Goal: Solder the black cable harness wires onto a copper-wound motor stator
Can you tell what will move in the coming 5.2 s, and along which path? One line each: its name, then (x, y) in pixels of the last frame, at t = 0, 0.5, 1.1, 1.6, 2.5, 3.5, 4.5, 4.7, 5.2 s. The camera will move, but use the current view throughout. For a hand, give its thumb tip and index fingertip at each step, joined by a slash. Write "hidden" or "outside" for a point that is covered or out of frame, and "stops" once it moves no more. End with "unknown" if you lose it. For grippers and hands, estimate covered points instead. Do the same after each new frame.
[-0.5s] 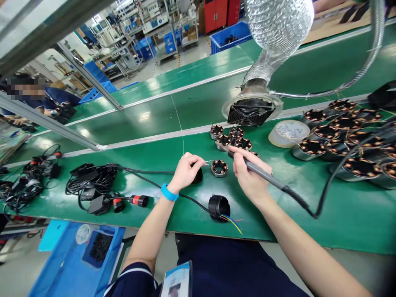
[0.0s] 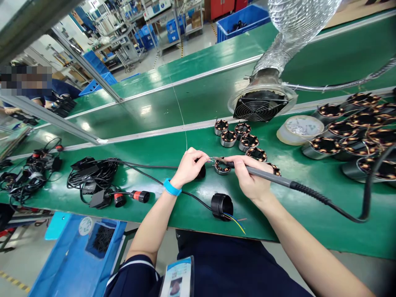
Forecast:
grey soldering iron: (254, 171) (253, 173) (253, 174) (256, 175) (231, 168) (222, 171) (252, 177) (249, 178) (257, 178)
left hand: (209, 157)/(210, 163) (209, 158)/(209, 165) (210, 157)/(211, 164) (210, 158)/(210, 164) (208, 158)/(207, 164) (206, 164)/(208, 169) (207, 161)/(207, 168) stops
right hand: (236, 158)/(224, 161) (234, 161)/(222, 164) (233, 162)/(222, 165) (238, 162)/(225, 164) (218, 158)/(212, 145) (212, 164)/(203, 157) (230, 165)/(223, 168) (227, 165)/(220, 169) (234, 165)/(225, 168)

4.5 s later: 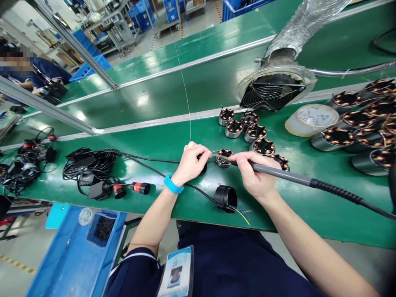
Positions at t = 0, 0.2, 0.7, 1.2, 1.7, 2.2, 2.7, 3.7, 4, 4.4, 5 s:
grey soldering iron: (263, 168) (259, 169) (269, 170) (252, 167) (232, 168) (232, 178) (229, 169) (252, 180) (242, 172) (242, 173) (260, 199)
copper-wound motor stator: (224, 158) (224, 158) (224, 158) (224, 158) (219, 160) (219, 164) (220, 161) stops
black cable harness with round housing: (201, 167) (201, 167) (201, 167) (201, 167) (201, 168) (202, 173) (199, 171) (199, 173) stops
left hand: (211, 152)/(210, 159) (211, 152)/(210, 160) (210, 152)/(210, 160) (211, 152)/(210, 159) (211, 153)/(211, 161) (215, 162)/(212, 164) (213, 158)/(211, 164) (213, 161)/(212, 165) stops
right hand: (238, 156)/(230, 160) (235, 156)/(226, 161) (242, 156)/(232, 159) (234, 152)/(227, 147) (217, 156)/(210, 144) (216, 160)/(209, 147) (219, 163)/(210, 153) (231, 166)/(233, 155) (228, 165)/(228, 151) (226, 164)/(227, 149) (239, 181)/(230, 181)

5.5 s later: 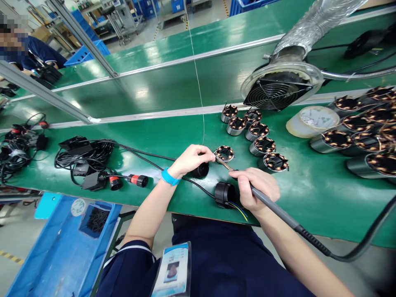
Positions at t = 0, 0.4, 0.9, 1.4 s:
grey soldering iron: (260, 196) (265, 194) (267, 194) (254, 173)
right hand: (239, 175)/(230, 175) (246, 176)/(235, 174) (251, 175)/(238, 173) (238, 158)/(234, 154)

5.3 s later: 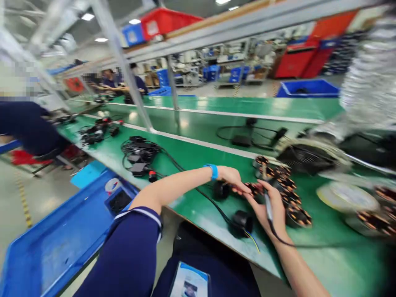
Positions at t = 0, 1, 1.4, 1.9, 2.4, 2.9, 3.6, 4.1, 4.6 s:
grey soldering iron: (267, 200) (268, 204) (266, 210) (269, 202) (257, 195) (259, 195) (258, 194) (263, 194) (269, 195)
copper-wound motor stator: (251, 190) (252, 190) (251, 194) (252, 189) (249, 188) (250, 188) (249, 186) (249, 184) (249, 182)
black cable harness with round housing: (222, 190) (221, 191) (220, 194) (221, 189) (221, 191) (223, 188) (228, 186) (229, 186) hidden
left hand: (254, 198)/(241, 196) (250, 195)/(242, 194) (245, 193)/(235, 190) (242, 186)/(237, 187) (238, 185)/(233, 186) (245, 179)/(233, 186) (245, 181)/(242, 181) (131, 156)/(123, 156) unknown
right hand: (249, 194)/(259, 183) (248, 194)/(260, 182) (250, 192)/(258, 183) (250, 192)/(259, 181) (246, 187)/(247, 176) (246, 186)/(249, 175) (242, 182)/(251, 173) unknown

